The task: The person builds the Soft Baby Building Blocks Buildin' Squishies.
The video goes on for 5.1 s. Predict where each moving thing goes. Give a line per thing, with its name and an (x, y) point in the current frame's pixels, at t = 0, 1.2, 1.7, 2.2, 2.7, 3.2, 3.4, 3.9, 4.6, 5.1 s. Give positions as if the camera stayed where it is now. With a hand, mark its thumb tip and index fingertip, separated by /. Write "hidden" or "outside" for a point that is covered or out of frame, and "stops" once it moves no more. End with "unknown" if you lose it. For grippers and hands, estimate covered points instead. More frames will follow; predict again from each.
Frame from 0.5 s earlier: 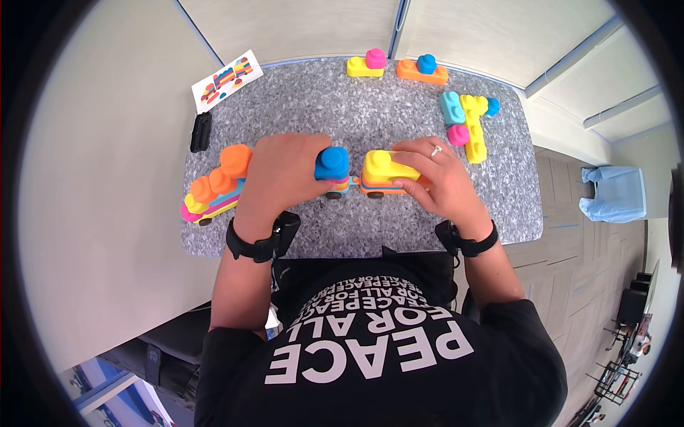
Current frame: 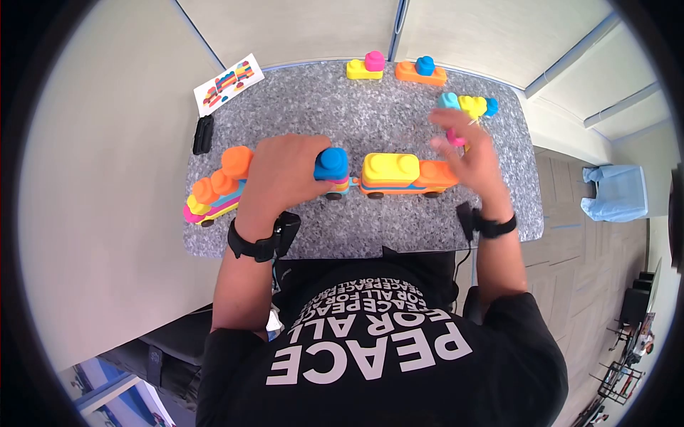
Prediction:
small yellow one-stud block: (479, 105) (467, 119) (429, 162) (428, 165) (430, 165) (431, 174) stops
small blue one-stud block: (491, 107) (491, 107) (491, 107) (491, 107) (491, 107) (491, 107) (490, 106) (457, 160) (453, 169) (451, 173)
right hand: (431, 142)/(432, 119) (478, 121)/(475, 104) (435, 171)/(433, 154) (431, 176)/(431, 156) (432, 179)/(427, 155) (490, 113)/(489, 91) (490, 112)/(488, 97) (451, 181)/(450, 154) (436, 192)/(440, 158) (428, 194)/(434, 163)

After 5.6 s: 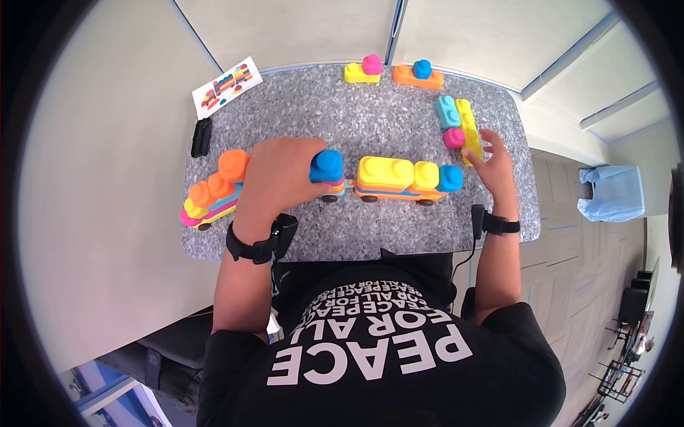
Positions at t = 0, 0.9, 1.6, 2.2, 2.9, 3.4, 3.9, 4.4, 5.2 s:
long yellow four-stud block: (469, 131) (415, 162) (424, 162) (421, 168) (413, 164) stops
light blue two-stud block: (447, 112) (447, 112) (447, 112) (447, 112) (447, 112) (447, 112) (459, 101) (425, 152) (418, 159)
left hand: (325, 188)/(317, 160) (330, 192)/(322, 158) (370, 184)/(387, 144) (378, 191)/(385, 155) (364, 186)/(368, 150) stops
right hand: (464, 152)/(485, 128) (454, 181)/(444, 153) (434, 193)/(443, 153) (449, 185)/(459, 148) (450, 169)/(444, 148) (446, 128)/(452, 107) (469, 115)/(471, 98) (432, 179)/(432, 152) (429, 185)/(423, 167)

